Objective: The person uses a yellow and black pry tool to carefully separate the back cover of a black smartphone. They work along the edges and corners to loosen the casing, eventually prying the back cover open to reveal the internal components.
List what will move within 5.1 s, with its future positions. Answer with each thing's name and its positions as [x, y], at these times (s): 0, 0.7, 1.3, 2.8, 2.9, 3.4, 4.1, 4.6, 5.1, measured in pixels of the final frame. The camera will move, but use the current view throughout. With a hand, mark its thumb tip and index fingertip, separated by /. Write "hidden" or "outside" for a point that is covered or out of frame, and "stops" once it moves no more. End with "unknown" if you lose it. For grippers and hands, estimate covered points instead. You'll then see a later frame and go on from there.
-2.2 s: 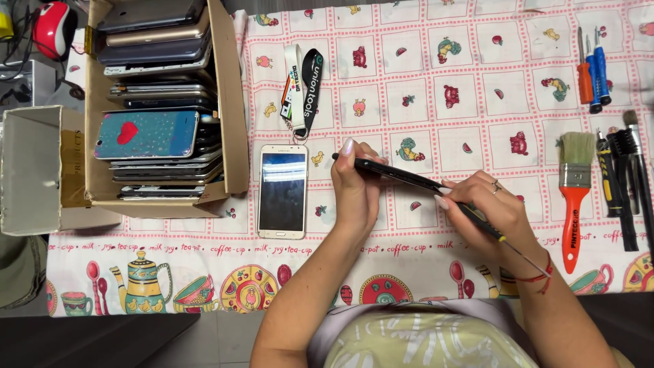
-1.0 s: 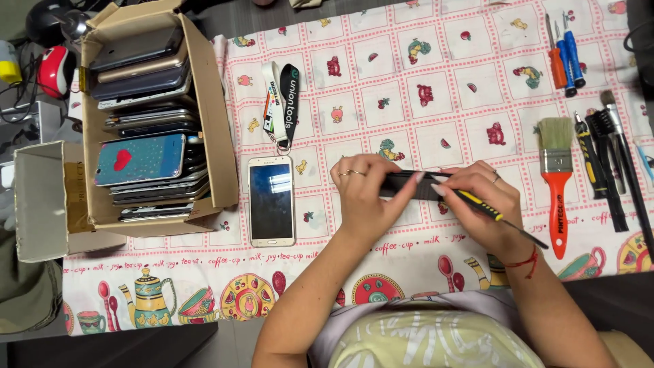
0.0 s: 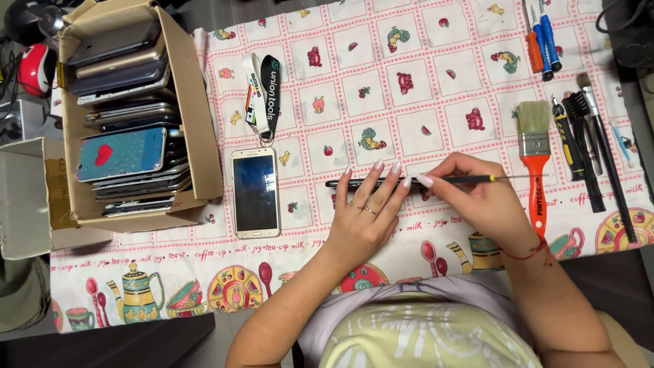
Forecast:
black smartphone: [383, 184] [381, 183] [383, 182] [388, 200] [383, 195] [382, 170] [397, 156] [403, 168] [410, 178]
yellow and black pry tool: [468, 179] [463, 191] [459, 215] [455, 158] [456, 159] [472, 160] [497, 158] [481, 197] [470, 229]
left hand: [392, 201]/[411, 182] [391, 198]/[409, 181] [392, 198]/[410, 181] [414, 229]/[404, 172] [411, 215]/[399, 167] [409, 232]/[399, 195] [328, 278]/[269, 255] [419, 180]/[419, 127] [418, 197]/[421, 160]
right hand: [430, 181]/[427, 180] [427, 187]/[425, 184] [428, 197]/[424, 196] [427, 174]/[426, 172] [423, 168]/[421, 165] [426, 158]/[429, 157] [448, 145]/[454, 149] [434, 182]/[439, 181] [426, 206]/[427, 201]

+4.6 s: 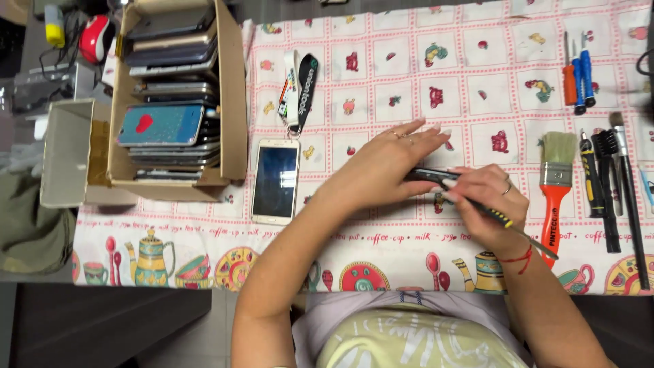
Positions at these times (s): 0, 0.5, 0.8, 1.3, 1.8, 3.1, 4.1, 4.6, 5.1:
black smartphone: [419, 175] [424, 185] [423, 189] [423, 195] [425, 196] [432, 198] stops
yellow and black pry tool: [490, 213] [476, 241] [507, 224] [511, 210] [546, 211] [520, 251] [511, 282] [558, 271] [562, 245]
left hand: [432, 189]/[441, 138] [429, 205]/[437, 171] [448, 215]/[445, 163] [437, 206]/[447, 169] [441, 214]/[447, 170] [447, 223]/[451, 167] [451, 232]/[446, 164] [443, 237]/[453, 170] [443, 236]/[455, 169]
right hand: [447, 192]/[452, 192] [436, 214]/[438, 209] [458, 211]/[462, 202] [469, 203]/[469, 200] [497, 199]/[500, 200] [478, 218]/[484, 214] [468, 248]/[470, 248] [498, 252]/[502, 245] [509, 232]/[514, 232]

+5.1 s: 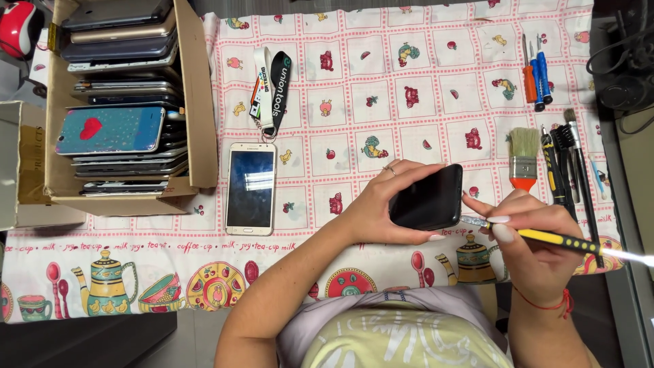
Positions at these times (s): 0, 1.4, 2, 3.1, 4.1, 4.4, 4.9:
black smartphone: [424, 201] [423, 206] [424, 205] [426, 206] [400, 181] [399, 183] [401, 194]
yellow and black pry tool: [552, 238] [533, 233] [531, 249] [506, 213] [507, 159] [502, 187] [503, 182]
left hand: [434, 236]/[442, 168] [435, 246]/[438, 173] [437, 244]/[438, 170] [438, 240]/[442, 171] [417, 212]/[408, 145] [418, 216]/[402, 150] [420, 227]/[408, 160]
right hand: [499, 228]/[505, 228] [486, 231]/[488, 225] [482, 229]/[487, 225] [460, 214]/[468, 219] [468, 162]/[469, 162] [460, 180]/[455, 176] [456, 186]/[449, 180]

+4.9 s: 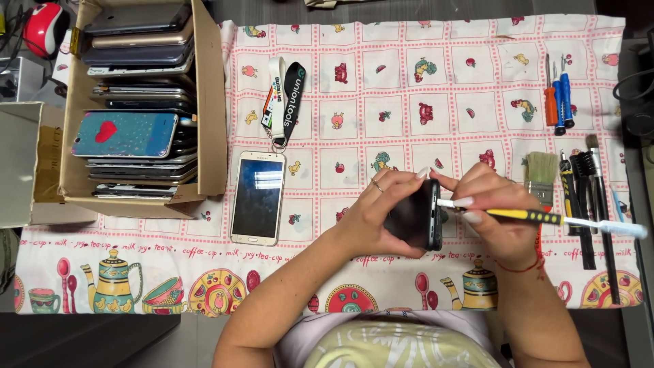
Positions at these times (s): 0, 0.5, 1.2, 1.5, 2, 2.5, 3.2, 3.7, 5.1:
black smartphone: [413, 216] [418, 217] [433, 226] [435, 226] [438, 228] [427, 219] [422, 218] stops
yellow and black pry tool: [521, 215] [526, 227] [546, 222] [546, 220] [543, 216] [542, 200] [543, 188] [538, 188] [527, 207]
left hand: [429, 250]/[421, 182] [432, 252]/[425, 183] [441, 251]/[440, 191] [443, 249]/[445, 192] [441, 252]/[446, 194] [440, 251]/[433, 183] [439, 253]/[430, 181] [434, 255]/[429, 182] [427, 254]/[432, 185]
right hand: [471, 214]/[464, 207] [476, 214]/[463, 213] [496, 212]/[497, 218] [495, 213]/[499, 218] [493, 206]/[497, 218] [503, 196]/[497, 200] [505, 184]/[500, 186] [495, 191]/[487, 188] [477, 199]/[470, 196]

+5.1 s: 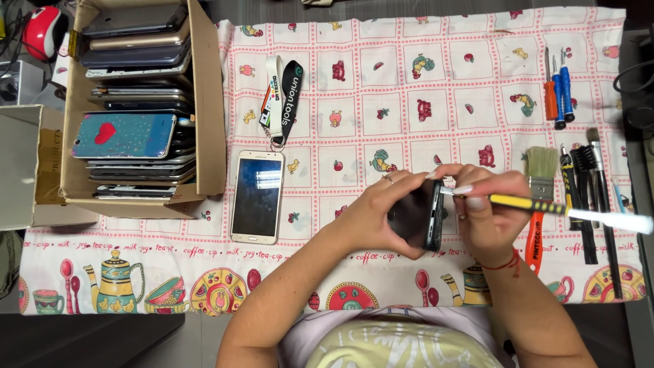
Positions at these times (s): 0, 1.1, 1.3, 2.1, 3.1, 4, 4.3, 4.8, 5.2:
black smartphone: [416, 215] [425, 223] [423, 218] [421, 222] [451, 193] [454, 195] [453, 196] [445, 191] [457, 200]
yellow and black pry tool: [523, 203] [522, 199] [503, 177] [523, 195] [455, 294] [487, 267] [488, 264] [504, 241] [503, 260]
left hand: [426, 252]/[429, 182] [429, 253]/[440, 182] [428, 251]/[439, 177] [431, 255]/[427, 184] [431, 234]/[468, 201] [437, 248]/[470, 200] [438, 257]/[466, 198] [415, 245]/[453, 195] [421, 252]/[464, 216]
right hand: [473, 196]/[467, 193] [467, 194]/[470, 205] [453, 185]/[450, 193] [466, 194]/[463, 202] [422, 261]/[417, 253] [447, 250]/[454, 248] [445, 249]/[451, 245] [470, 235]/[467, 233] [473, 248]/[469, 250]

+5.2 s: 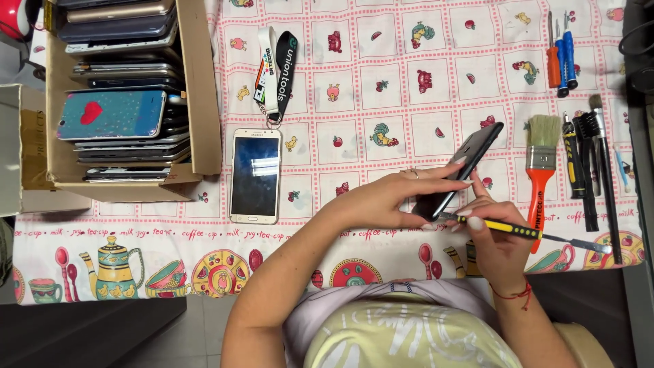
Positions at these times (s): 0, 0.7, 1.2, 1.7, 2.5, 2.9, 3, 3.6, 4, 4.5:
yellow and black pry tool: [507, 228] [508, 235] [503, 247] [497, 255] [495, 245] [490, 231] [491, 232] [521, 234] [530, 225] [521, 220]
left hand: [423, 226]/[467, 186] [431, 232]/[463, 189] [432, 230]/[466, 193] [432, 234]/[461, 195] [432, 230]/[463, 197] [435, 228]/[462, 204] [437, 229]/[463, 204] [438, 228]/[466, 199] [437, 226]/[467, 185] [437, 228]/[460, 172]
right hand: [476, 217]/[472, 220] [470, 223]/[465, 225] [458, 226]/[461, 231] [453, 228]/[458, 236] [450, 219]/[454, 236] [450, 214]/[460, 233] [452, 215]/[461, 234] [475, 213]/[480, 227] [488, 201]/[492, 215] [474, 201]/[482, 216]

